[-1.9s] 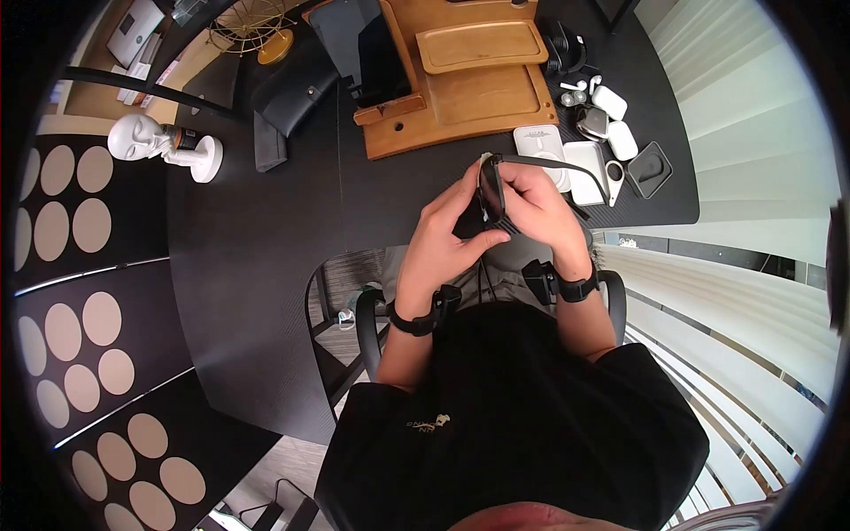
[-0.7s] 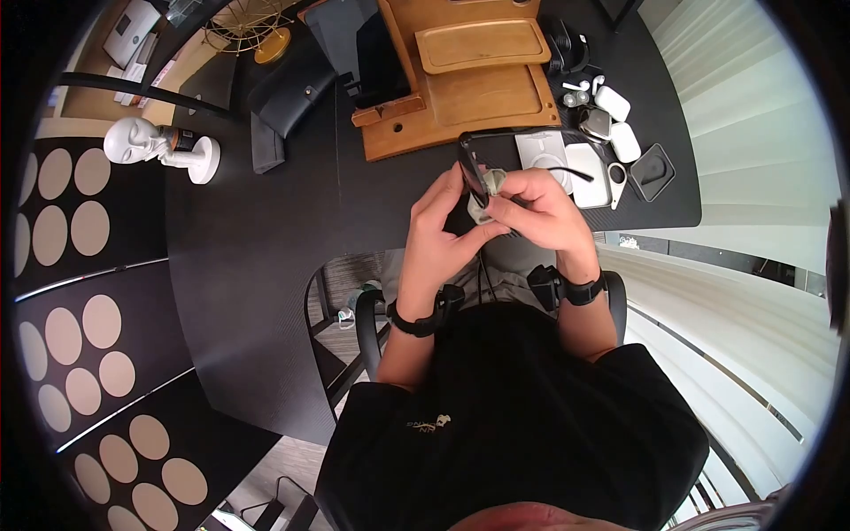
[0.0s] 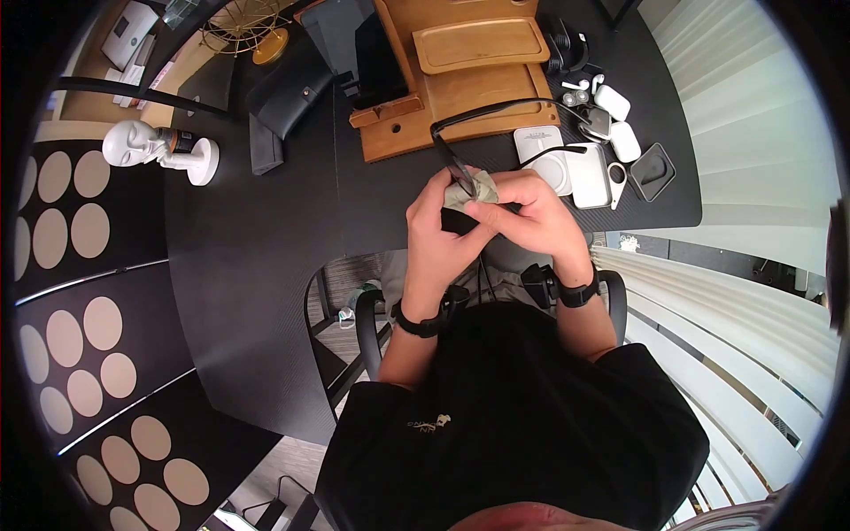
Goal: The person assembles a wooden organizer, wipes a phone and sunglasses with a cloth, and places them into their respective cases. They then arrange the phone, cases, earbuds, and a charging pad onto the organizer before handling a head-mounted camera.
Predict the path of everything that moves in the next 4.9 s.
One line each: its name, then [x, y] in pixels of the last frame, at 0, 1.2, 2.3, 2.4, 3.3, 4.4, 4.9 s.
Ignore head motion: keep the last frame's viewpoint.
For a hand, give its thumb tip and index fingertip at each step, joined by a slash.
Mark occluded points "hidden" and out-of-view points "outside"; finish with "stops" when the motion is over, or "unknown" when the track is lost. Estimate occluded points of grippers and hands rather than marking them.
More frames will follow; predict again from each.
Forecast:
black sunglasses: [458, 170] [367, 167] [425, 157] [424, 157] [444, 165] [429, 159] [437, 163]
pale green cleaning cloth: [471, 191] [490, 150] [445, 157] stops
left hand: [499, 213]/[468, 169] [411, 186]/[373, 159] [474, 202]/[432, 156] [471, 201]/[429, 156] [489, 211]/[452, 168] [454, 210]/[432, 162] [457, 208]/[436, 164]
right hand: [468, 210]/[466, 207] [488, 168]/[498, 169] [456, 203]/[458, 154] [472, 195]/[475, 153] [491, 172]/[507, 133] [580, 149]/[585, 132] [585, 164]/[590, 143]

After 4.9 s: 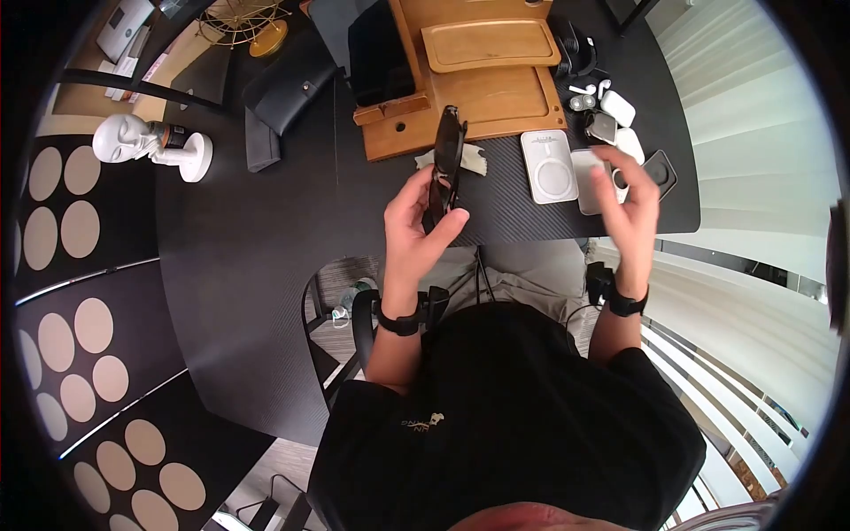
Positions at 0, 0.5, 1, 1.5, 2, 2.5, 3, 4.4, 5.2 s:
black sunglasses: [446, 165] [496, 225] [525, 222] [524, 222] [511, 221] [511, 255] [520, 217] [462, 254] [475, 257]
black leather glasses case: [288, 88] [288, 88] [288, 88] [293, 87] [215, 121] [458, 248] [514, 269] [467, 246] [480, 241]
left hand: [467, 212]/[445, 166] [494, 266]/[486, 208] [307, 148]/[275, 112] [265, 80]/[250, 72] [155, 161]/[153, 154] [384, 213]/[385, 206] [451, 213]/[461, 209] [395, 202]/[409, 197] [402, 210]/[412, 199]
right hand: [594, 170]/[599, 150] [537, 187]/[527, 184] [574, 183]/[563, 192] [569, 183]/[559, 188] [563, 183]/[554, 188] [550, 215]/[539, 202] [587, 208]/[585, 182] [521, 257]/[517, 234] [533, 208]/[520, 198]

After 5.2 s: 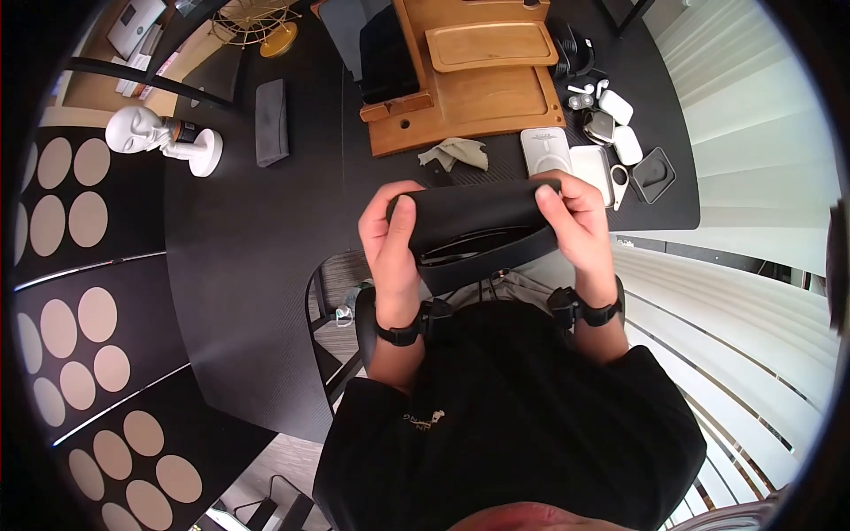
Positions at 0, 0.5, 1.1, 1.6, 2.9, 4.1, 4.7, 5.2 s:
black leather glasses case: [481, 231] [491, 209] [475, 213] [478, 217] [470, 205] [494, 237] [302, 145] [344, 118]
left hand: [405, 198]/[415, 189] [436, 205]/[447, 187] [431, 200]/[414, 165] [431, 210]/[417, 169] [439, 201]/[422, 175] [460, 256]/[457, 199] [280, 150]/[270, 139] [335, 97]/[315, 110]
right hand: [531, 198]/[519, 189] [564, 175]/[543, 170] [541, 212]/[537, 203] [514, 213]/[518, 177] [501, 242]/[506, 233] [525, 219]/[521, 181] [545, 196]/[541, 159] [546, 200]/[544, 164]

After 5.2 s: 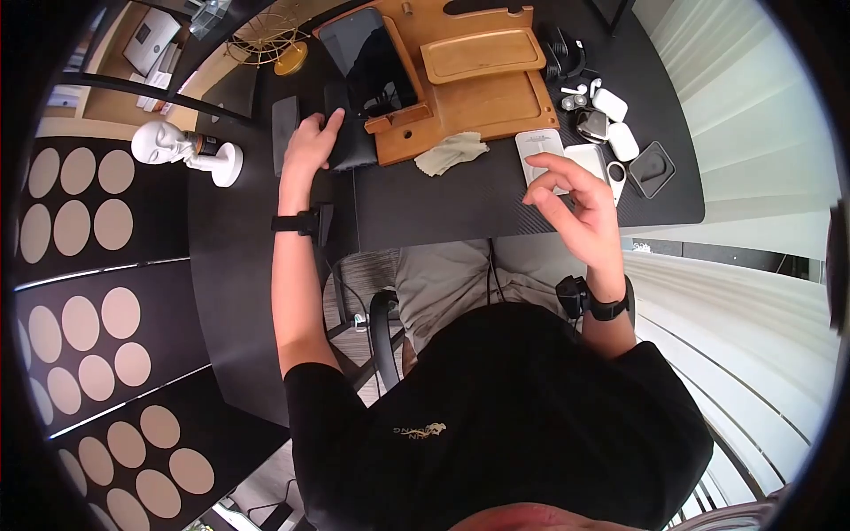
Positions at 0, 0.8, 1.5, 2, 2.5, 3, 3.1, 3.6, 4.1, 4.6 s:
gray glasses case: [284, 130] [229, 120] [438, 200] [433, 199] [435, 195] [435, 201] [434, 201] [426, 202] [408, 197] [435, 199]
left hand: [343, 111]/[326, 124] [215, 146]/[224, 127] [399, 190]/[378, 155] [387, 196]/[391, 165] [365, 201]/[398, 164] [367, 195]/[399, 163] [366, 196]/[398, 163] [361, 198]/[392, 164] [343, 208]/[363, 171] [379, 192]/[408, 162]
right hand: [532, 195]/[527, 161] [527, 193]/[522, 163] [487, 248]/[487, 194] [504, 220]/[488, 189] [587, 177]/[587, 160] [657, 164]/[668, 146] [657, 162]/[668, 144] [618, 163]/[628, 137] [478, 174]/[473, 148] [476, 175]/[471, 154]

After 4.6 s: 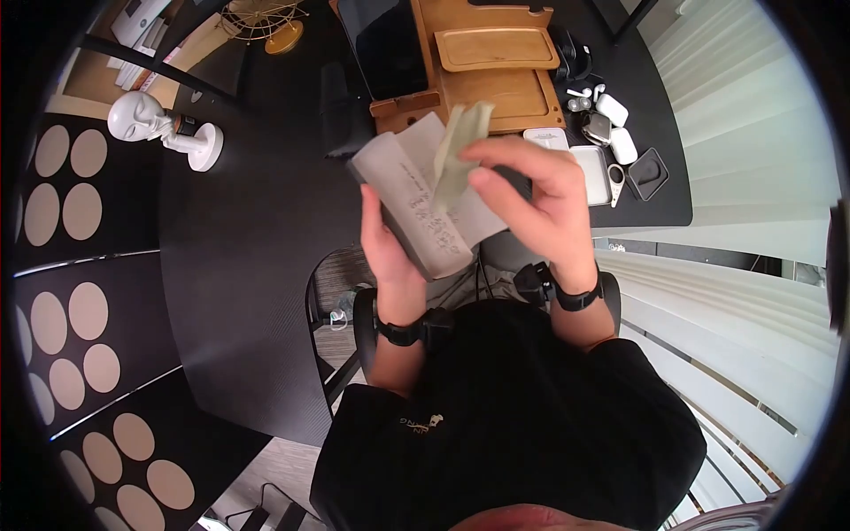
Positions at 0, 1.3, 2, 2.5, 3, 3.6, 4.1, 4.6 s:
pale green cleaning cloth: [457, 155] [424, 221] hidden hidden hidden hidden hidden hidden
gray glasses case: [422, 199] [431, 205] [395, 205] [459, 195] [268, 142] [295, 115] [298, 121] [298, 121]
left hand: [359, 188]/[394, 155] [388, 193]/[413, 167] [361, 189]/[388, 151] [412, 229]/[393, 170] [255, 186]/[250, 157] [300, 136]/[277, 126] [277, 158]/[271, 136] [429, 178]/[461, 162]
right hand: [473, 178]/[470, 155] [469, 209]/[487, 164] [446, 235]/[461, 185] [502, 195]/[512, 149] [541, 175]/[534, 127] [533, 185]/[531, 154] [636, 173]/[660, 145] [640, 195]/[673, 155]

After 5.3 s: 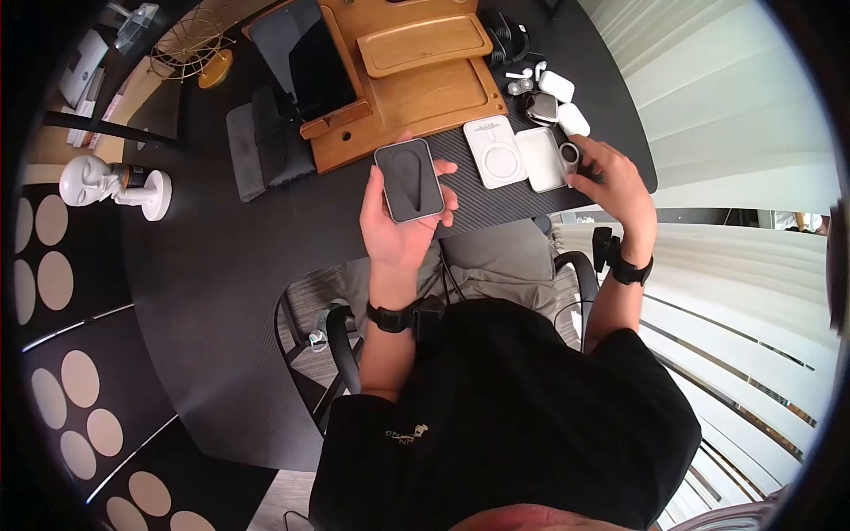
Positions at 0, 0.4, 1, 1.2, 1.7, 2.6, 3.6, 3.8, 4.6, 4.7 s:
tin base with black foam insert: [409, 181] [406, 182] [408, 182] [418, 182] [435, 187] [438, 193] [422, 183] [424, 181] [449, 206] [449, 207]
silver ring-shaped tool: [570, 158] [572, 161] [581, 169] [595, 154] [433, 184] [437, 188] [421, 177] [422, 175] hidden hidden
silver tin lid: [541, 159] [541, 159] [541, 159] [541, 159] [541, 159] [541, 159] [545, 147] [541, 140] [450, 206] [450, 208]
left hand: [368, 167]/[411, 133] [361, 170]/[406, 135] [365, 169]/[407, 134] [370, 168]/[412, 134] [395, 169]/[433, 144] [431, 183]/[444, 159] [399, 172]/[421, 142] [398, 172]/[421, 140] [470, 221]/[454, 159] [470, 223]/[457, 163]
right hand: [573, 182]/[572, 144] [571, 191]/[570, 144] [581, 177]/[592, 156] [595, 150]/[602, 145] [439, 169]/[442, 155] [442, 161]/[458, 170] [563, 173]/[573, 167] [562, 165]/[574, 162] [465, 165]/[465, 159] [466, 166]/[469, 160]

